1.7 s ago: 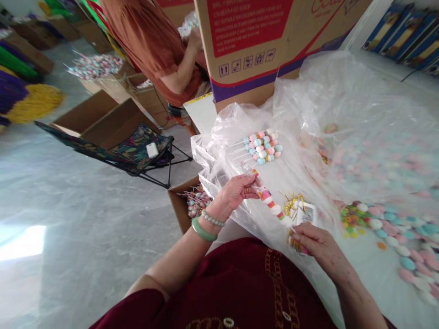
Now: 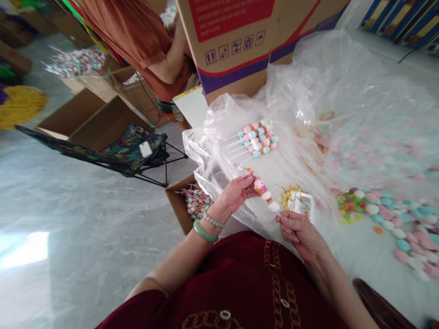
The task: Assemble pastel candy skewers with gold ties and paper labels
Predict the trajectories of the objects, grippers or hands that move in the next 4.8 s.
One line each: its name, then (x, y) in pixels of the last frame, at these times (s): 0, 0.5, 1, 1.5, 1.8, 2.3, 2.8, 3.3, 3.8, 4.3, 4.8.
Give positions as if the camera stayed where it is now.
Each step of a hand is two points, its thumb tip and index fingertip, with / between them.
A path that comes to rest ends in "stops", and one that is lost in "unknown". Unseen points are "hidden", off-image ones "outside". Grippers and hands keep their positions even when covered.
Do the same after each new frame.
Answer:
pink and white candy skewer: (266, 196) (265, 197) (265, 194) (265, 189) (261, 187) (262, 188) (258, 186) (259, 186) (260, 188) (263, 186) (262, 184)
left hand: (254, 178)/(257, 180) (255, 178)/(261, 181) (263, 184)/(264, 182) (264, 184)/(268, 184) (251, 172)/(261, 168) (260, 176)/(266, 182) (258, 176)/(260, 170) (255, 172)/(261, 177) (259, 173)/(266, 176) (262, 176)/(263, 176) (261, 172)/(265, 171)
right hand: (280, 219)/(279, 222) (279, 220)/(278, 223) (276, 214)/(275, 218) (273, 208)/(271, 211) (274, 209)/(271, 212) (269, 205)/(269, 211) (269, 205)/(269, 209) (274, 204)/(273, 207) (271, 205)/(268, 209) stops

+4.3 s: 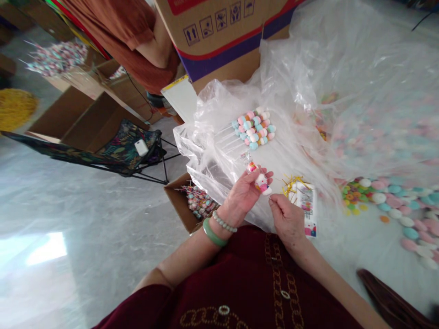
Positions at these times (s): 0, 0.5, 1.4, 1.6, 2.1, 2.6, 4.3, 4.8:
pink and white candy skewer: (260, 181) (259, 179) (255, 180) (249, 182) (251, 187) (243, 187) (248, 184) (247, 183)
clear printed candy wrapper: (259, 178) (257, 176) (253, 177) (247, 179) (251, 185) (242, 183) (248, 184) (247, 182)
left hand: (259, 171)/(260, 170) (257, 166)/(262, 165) (255, 169)/(260, 171) (246, 169)/(249, 168) (254, 181)/(260, 183) (235, 165)/(235, 169) (245, 167)/(251, 173) (247, 170)/(246, 172)
right hand: (271, 201)/(266, 204) (269, 198)/(267, 203) (271, 201)/(269, 204) (268, 207)/(269, 209) (262, 207)/(262, 212) (264, 210)/(265, 213) (261, 207)/(260, 210) (263, 202)/(263, 206)

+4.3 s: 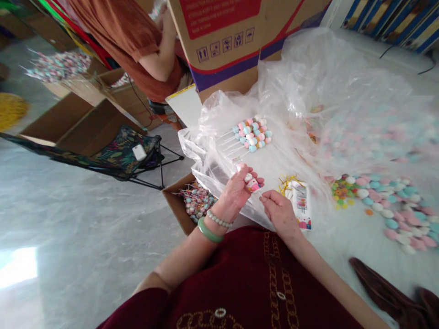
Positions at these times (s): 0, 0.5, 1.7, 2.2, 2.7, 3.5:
pink and white candy skewer: (249, 180) (248, 179) (241, 173) (237, 177) (252, 169) (251, 170)
clear printed candy wrapper: (249, 180) (248, 179) (241, 173) (238, 177) (252, 170) (252, 171)
left hand: (247, 164)/(251, 170) (248, 168)/(247, 169) (238, 159)/(238, 160) (238, 162)/(236, 165) (264, 178)/(260, 173) (265, 179)/(270, 180)
right hand: (261, 200)/(261, 203) (263, 196)/(263, 200) (260, 196)/(259, 200) (257, 197)/(257, 202) (262, 192)/(262, 190) (262, 192)/(262, 192)

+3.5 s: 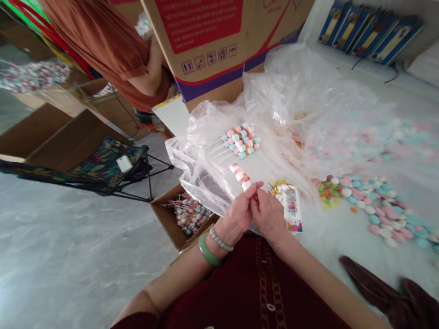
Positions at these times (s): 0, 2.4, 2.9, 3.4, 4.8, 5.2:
clear printed candy wrapper: (292, 208) hidden hidden hidden (293, 209) (303, 213)

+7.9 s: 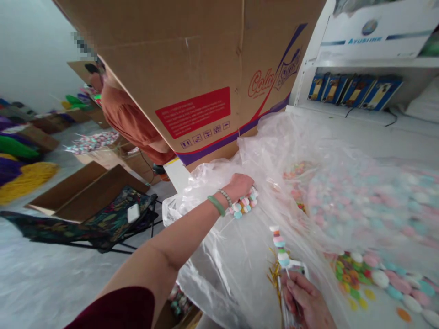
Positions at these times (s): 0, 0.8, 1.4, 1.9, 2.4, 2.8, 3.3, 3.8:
clear printed candy wrapper: (291, 309) (302, 321) (234, 260) (228, 269) (241, 282) (244, 277) (244, 267) (256, 273)
blue, pink and white candy skewer: (279, 247) (282, 246) (253, 273) (247, 287) (251, 288) (249, 281) (243, 266) (260, 261)
left hand: (249, 190)/(250, 191) (261, 194)/(254, 204) (244, 234)/(245, 245) (240, 251)/(248, 245) (247, 257)/(252, 258) (246, 253)/(252, 251) (244, 242)/(255, 246) (250, 255)/(252, 260)
right hand: (286, 279)/(282, 287) (293, 281)/(285, 269) (278, 317)/(273, 293) (269, 321)/(262, 313) (269, 304)/(267, 315) (264, 299)/(265, 311) (255, 292)/(256, 293) (269, 287)/(270, 286)

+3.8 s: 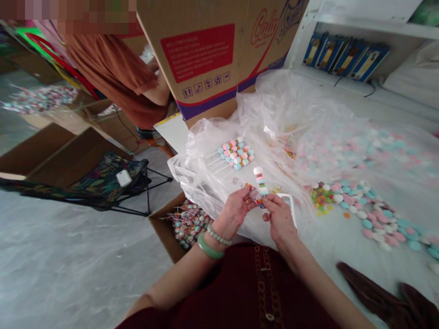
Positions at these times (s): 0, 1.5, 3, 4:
clear printed candy wrapper: (255, 196) (247, 189) (248, 191) (242, 192)
blue, pink and white candy skewer: (261, 181) (258, 199) (256, 199) (250, 202)
left hand: (249, 187)/(252, 189) (242, 181)/(248, 184) (253, 190)/(256, 197) (243, 183)/(249, 187)
right hand: (265, 199)/(265, 201) (269, 216)/(268, 221) (266, 215)/(269, 218) (260, 217)/(261, 223)

